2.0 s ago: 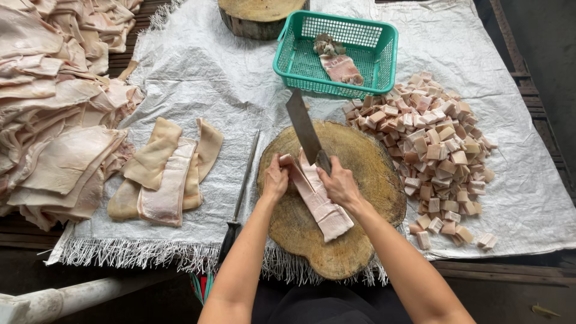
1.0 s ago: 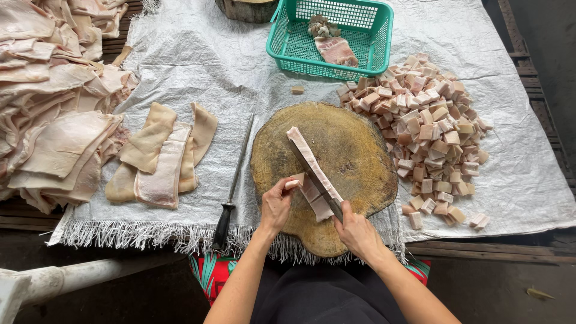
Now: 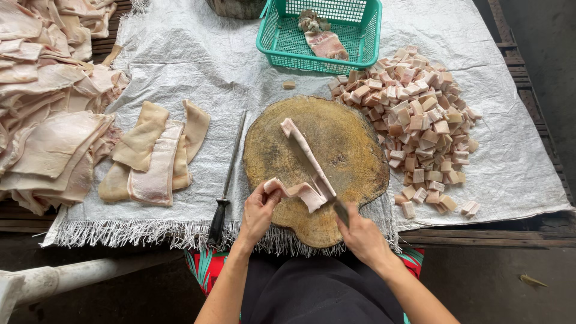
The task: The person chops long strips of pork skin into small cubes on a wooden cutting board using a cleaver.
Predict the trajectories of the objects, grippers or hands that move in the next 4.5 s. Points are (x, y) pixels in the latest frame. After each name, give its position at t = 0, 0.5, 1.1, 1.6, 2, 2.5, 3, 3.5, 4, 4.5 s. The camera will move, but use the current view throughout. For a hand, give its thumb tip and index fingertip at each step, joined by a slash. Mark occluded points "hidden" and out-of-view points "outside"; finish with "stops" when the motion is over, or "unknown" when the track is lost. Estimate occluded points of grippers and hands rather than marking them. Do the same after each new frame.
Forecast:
steel cleaver: (319, 180) (342, 210) (394, 184) (358, 157) (343, 151) (368, 116) (360, 145) (346, 153) (337, 147) (361, 125)
long pork skin strip: (309, 157) (309, 157) (331, 150) (316, 165) (315, 167) (324, 163) (318, 166) (319, 167) (322, 166) (327, 164)
long pork skin strip: (297, 191) (283, 163) (287, 147) stops
left hand: (279, 191)/(282, 185) (253, 143)/(239, 132) (292, 154)/(288, 155) (277, 176)/(274, 172) (279, 177)/(277, 175) (293, 170)/(291, 167) (295, 172)/(294, 170) (298, 172)/(295, 170) (305, 170)/(303, 165) (317, 169)/(314, 164)
right hand: (339, 219)/(347, 210) (369, 247)/(376, 229) (398, 228)/(408, 221) (369, 201)/(377, 193) (354, 187)/(363, 188) (372, 173)/(381, 168) (370, 182)/(378, 182) (359, 191)/(368, 193) (347, 187)/(355, 186) (368, 178)/(376, 176)

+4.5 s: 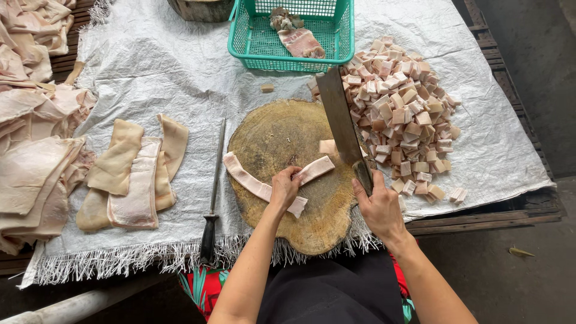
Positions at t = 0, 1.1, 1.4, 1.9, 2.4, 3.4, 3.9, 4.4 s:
steel cleaver: (343, 129) (325, 162) (334, 134) (330, 158) (334, 187) (330, 161) (342, 135) (334, 156)
long pork skin strip: (260, 189) (260, 189) (260, 189) (260, 189) (279, 215) (310, 205) (313, 199) (309, 198)
left hand: (303, 174)/(300, 169) (304, 174)/(301, 174) (305, 173)/(304, 171) (298, 169)/(295, 163) (270, 204)/(264, 193) (292, 193)/(286, 191) (298, 189)/(293, 191) (297, 186)/(294, 190)
right hand: (355, 182)/(364, 179) (343, 201)/(352, 198) (347, 194)/(354, 191) (347, 202)/(355, 201) (355, 225)/(365, 220) (343, 208)/(356, 205) (356, 199)/(365, 194) (351, 203)/(358, 202)

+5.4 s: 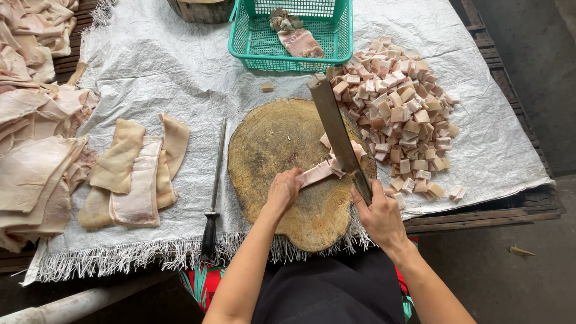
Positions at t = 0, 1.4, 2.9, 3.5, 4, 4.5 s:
steel cleaver: (340, 137) (326, 134) (304, 178) (344, 154) (383, 124) (290, 147)
long pork skin strip: (312, 175) (301, 184) (305, 179) (316, 163) (338, 139) hidden
small bunch of pork skin cubes: (347, 153) (347, 153) (347, 153) (363, 144) hidden hidden
left hand: (302, 182)/(300, 172) (287, 189)/(285, 189) (295, 180)/(293, 178) (316, 161)/(315, 158) (338, 140)/(343, 132) (199, 171)/(198, 172)
right hand: (355, 192)/(364, 187) (340, 196)/(348, 195) (322, 214)/(334, 208) (364, 192)/(377, 189) (389, 168)/(399, 170) (307, 183)/(319, 179)

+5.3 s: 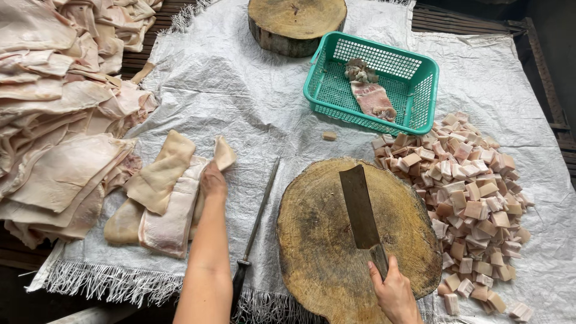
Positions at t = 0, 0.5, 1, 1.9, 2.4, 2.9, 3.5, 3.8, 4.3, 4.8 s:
steel cleaver: (363, 218) (389, 220) (425, 243) (398, 245) (383, 220) (357, 225) (374, 193) (369, 258) (396, 237) (371, 242)
long flat piece of pork skin: (219, 167) (290, 185) (362, 237) (370, 265) (359, 264) (352, 252) (361, 258) (365, 241) (364, 255) (391, 317)
long pork skin strip: hidden hidden hidden hidden hidden hidden (353, 226) (362, 272) (365, 274) outside
left hand: (217, 168)/(214, 161) (286, 158)/(295, 162) (362, 264)/(344, 238) (371, 301)/(352, 279) (336, 239)/(328, 220) (334, 216)/(324, 195) (332, 209)/(337, 199) (333, 213)/(335, 209) (332, 259)/(340, 248) outside/(357, 310)
right hand: (372, 264)/(384, 266) (395, 267)/(398, 268) (425, 294)/(433, 297) (406, 297)/(416, 296) (397, 292)/(402, 281) (368, 276)/(376, 273) (383, 249)/(389, 243) (385, 313)/(392, 305) (394, 312)/(402, 302) (387, 295)/(392, 292)

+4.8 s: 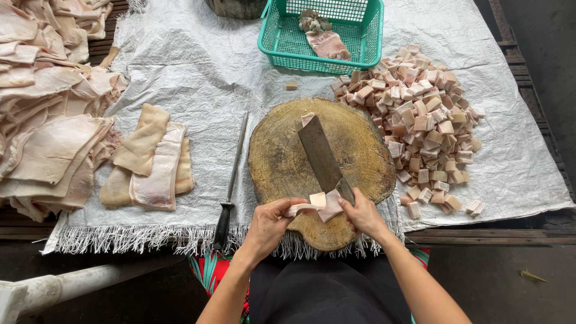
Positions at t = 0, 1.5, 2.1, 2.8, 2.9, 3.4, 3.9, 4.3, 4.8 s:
steel cleaver: (323, 160) (354, 210) (374, 203) (364, 178) (363, 175) (351, 156) (384, 117) (367, 149) (354, 156)
long flat piece of pork skin: (333, 203) (330, 168) (340, 159) (317, 174) (316, 175) (317, 174) (328, 171) stops
long pork skin strip: (313, 203) (297, 178) (275, 173) stops
left hand: (295, 215)/(305, 202) (296, 157)/(290, 139) (301, 134)/(292, 122) (277, 187)/(271, 181) (276, 187)/(270, 182) (275, 185)/(273, 180) (289, 180)/(285, 174) (290, 180)/(287, 174) (296, 180)/(293, 174)
right hand: (339, 199)/(346, 200) (377, 248)/(387, 231) (400, 245)/(408, 224) (374, 220)/(385, 209) (373, 217)/(383, 206) (365, 191)/(376, 185) (387, 180)/(395, 176) (380, 191)/(389, 186) (368, 197)/(379, 197)

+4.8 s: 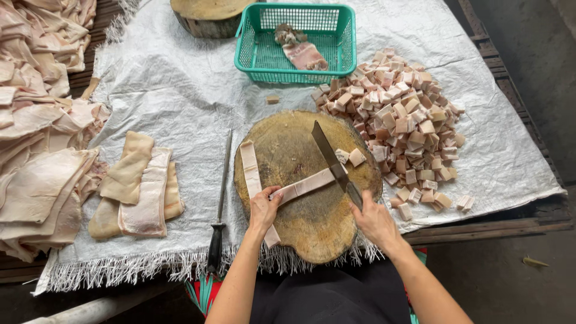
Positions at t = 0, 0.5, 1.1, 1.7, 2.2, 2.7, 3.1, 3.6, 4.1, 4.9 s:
steel cleaver: (335, 164) (332, 148) (344, 125) (341, 153) (329, 171) (327, 172) (338, 150) (326, 176) (315, 193) (335, 203)
small bunch of pork skin cubes: (350, 157) (350, 157) (350, 157) (350, 157) (350, 157) (350, 157) (350, 157) (350, 157) (350, 157) (343, 168)
left hand: (280, 194)/(278, 188) (287, 191)/(283, 185) (286, 190)/(286, 184) (287, 194)/(285, 189) (289, 195)/(287, 191) (298, 189)/(294, 186) (299, 187)/(297, 182) (298, 187)/(297, 185) (298, 185)/(296, 183) (265, 203)/(254, 202)
right hand: (353, 203)/(364, 202) (348, 201)/(356, 198) (362, 192)/(371, 185) (357, 201)/(365, 199) (350, 211)/(358, 215) (343, 216)/(353, 216) (359, 210)/(366, 201) (346, 218)/(353, 215) (334, 230)/(344, 219) (361, 240)/(370, 232)

